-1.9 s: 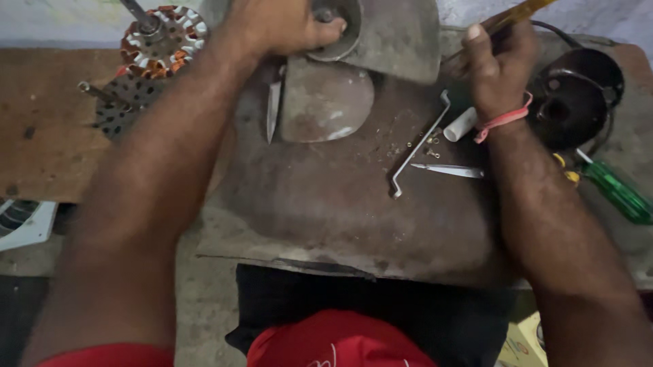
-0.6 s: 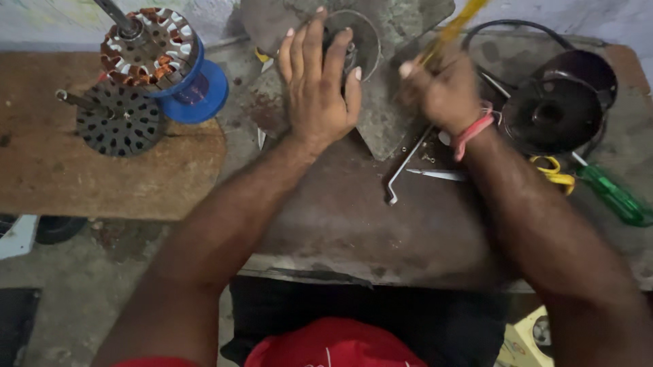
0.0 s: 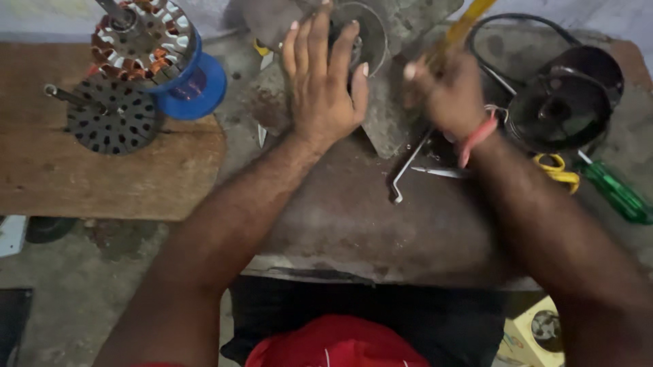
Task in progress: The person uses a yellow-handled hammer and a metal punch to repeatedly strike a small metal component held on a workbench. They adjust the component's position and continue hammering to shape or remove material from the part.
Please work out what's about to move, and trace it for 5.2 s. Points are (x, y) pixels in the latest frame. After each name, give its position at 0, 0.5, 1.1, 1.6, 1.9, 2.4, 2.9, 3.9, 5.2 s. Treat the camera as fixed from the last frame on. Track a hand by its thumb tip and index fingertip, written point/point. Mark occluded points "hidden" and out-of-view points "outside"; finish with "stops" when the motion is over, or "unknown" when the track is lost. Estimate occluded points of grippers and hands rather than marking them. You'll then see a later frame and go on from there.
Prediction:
dusty grey fan blade assembly: (351, 46) (353, 47) (351, 47) (351, 48) (354, 47) (355, 45) (353, 47) (351, 47) (304, 32)
yellow-handled screwdriver: (447, 44) (445, 43) (418, 75) (428, 103) (430, 113) (438, 109) (508, 23) (457, 64) (457, 64)
yellow-handled scissors: (495, 175) (495, 175) (495, 175) (495, 175) (495, 175) (495, 175) (495, 175) (495, 176) (472, 95)
left hand: (364, 71)/(351, 23) (366, 71)/(353, 26) (365, 69)/(354, 23) (363, 70)/(352, 24) (365, 72)/(354, 24) (368, 71)/(357, 25) (367, 71)/(353, 22) (366, 70)/(352, 24) (310, 13)/(281, 7)
right hand: (414, 59)/(423, 62) (414, 60)/(420, 62) (390, 104)/(395, 94) (408, 111)/(416, 92) (412, 106)/(417, 94) (407, 91)/(419, 91) (499, 50)/(500, 30) (469, 179)/(464, 159) (447, 80)/(423, 52)

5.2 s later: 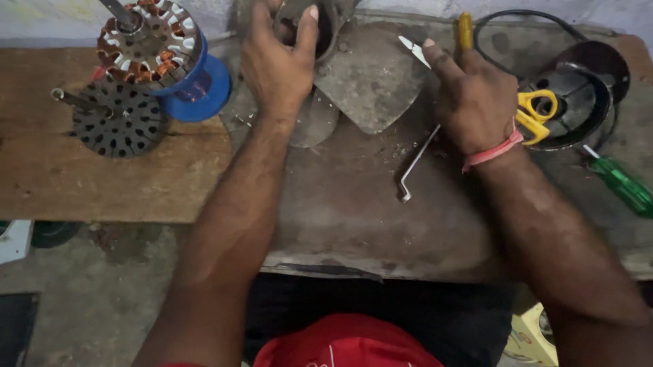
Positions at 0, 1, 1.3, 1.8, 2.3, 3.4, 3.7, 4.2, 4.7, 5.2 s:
yellow-handled scissors: (480, 92) (460, 123) (456, 132) (453, 126) (459, 118) (468, 118) (469, 121) (475, 124) (467, 138) (465, 157)
left hand: (313, 12)/(283, 6) (374, 98)/(397, 92) (373, 93)/(390, 83) (379, 95)/(392, 89) (378, 97)/(390, 88) (372, 98)/(391, 91) (377, 97)/(392, 92) (374, 98)/(390, 90) (371, 98)/(378, 85) (367, 98)/(375, 85)
right hand: (452, 77)/(428, 49) (416, 114)/(402, 86) (412, 122)/(398, 93) (422, 120)/(398, 92) (419, 111)/(406, 103) (426, 102)/(430, 91) (411, 98)/(428, 84) (419, 96)/(432, 84) (418, 117)/(422, 102) (415, 134)/(418, 116)

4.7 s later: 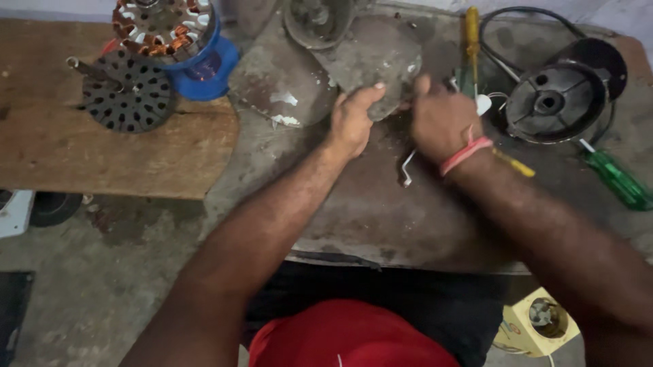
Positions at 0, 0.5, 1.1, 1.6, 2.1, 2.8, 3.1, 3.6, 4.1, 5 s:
yellow-handled scissors: (469, 127) (466, 146) (475, 134) (472, 137) (453, 151) (468, 141) (457, 151) (451, 155) (450, 161) (477, 128)
right hand: (422, 107)/(427, 93) (419, 123)/(422, 107) (426, 103)/(432, 83) (421, 104)/(426, 91) (409, 129)/(411, 102) (422, 111)/(427, 99) (411, 136)/(411, 102) (405, 135)/(407, 122) (402, 140)/(404, 127) (430, 95)/(434, 80)

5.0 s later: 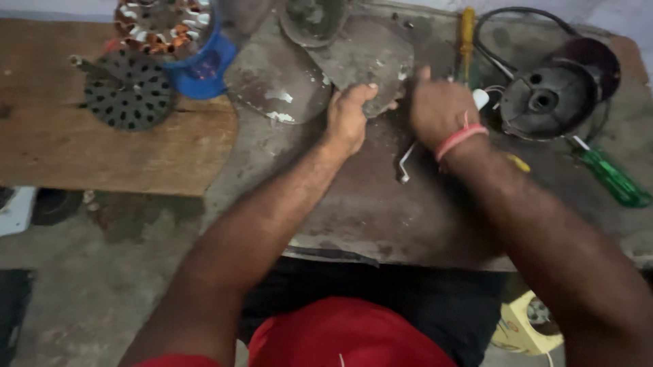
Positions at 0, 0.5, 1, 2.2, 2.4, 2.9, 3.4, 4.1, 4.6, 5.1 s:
dusty grey fan blade assembly: (313, 17) (321, 17) (310, 16) (310, 19) (314, 22) (313, 20) (304, 12) (314, 6) (328, 12) (317, 7)
yellow-handled scissors: (469, 124) (463, 138) (456, 148) (454, 143) (454, 143) (444, 158) (483, 89) (484, 91) (508, 70) (536, 50)
left hand: (371, 87)/(384, 80) (373, 87)/(376, 72) (365, 87)/(372, 74) (365, 83)/(383, 81) (367, 81)/(375, 72) (369, 83)/(387, 78) (349, 86)/(336, 91) (438, 55)/(443, 27) outside (463, 10)/outside
right hand: (424, 92)/(427, 78) (418, 109)/(424, 98) (404, 120)/(407, 103) (388, 141)/(393, 109) (406, 115)/(412, 103) (391, 144)/(392, 128) (426, 65)/(430, 62) (433, 63)/(442, 59) (483, 38)/(484, 30) (522, 19)/(526, 6)

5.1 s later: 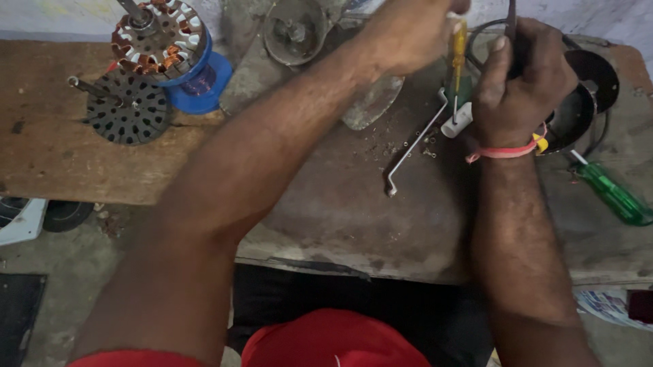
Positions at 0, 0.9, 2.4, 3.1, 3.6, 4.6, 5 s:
dusty grey fan blade assembly: (296, 33) (292, 36) (309, 36) (311, 43) (311, 39) (320, 43) (320, 43)
yellow-handled scissors: (524, 76) (448, 120) (438, 104) (408, 112) (406, 107) (433, 108) (431, 101)
left hand: (453, 30)/(454, 18) (343, 99)/(356, 111) (350, 113)/(355, 117) (354, 116)/(358, 119) (356, 115)/(362, 117) (358, 117)/(360, 118) (358, 120)/(360, 122)
right hand: (508, 44)/(512, 31) (404, 103)/(385, 86) (385, 93)/(379, 77) (357, 107)/(351, 93) (358, 96)/(346, 83) (373, 92)/(370, 85) (380, 84)/(373, 76)

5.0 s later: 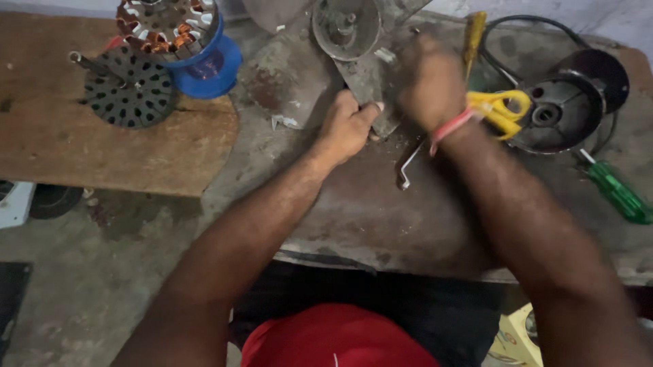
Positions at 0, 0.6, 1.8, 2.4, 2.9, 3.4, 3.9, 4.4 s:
yellow-handled scissors: (456, 89) (465, 94) (468, 92) (466, 90) (458, 96) (445, 100) (446, 99) (451, 95)

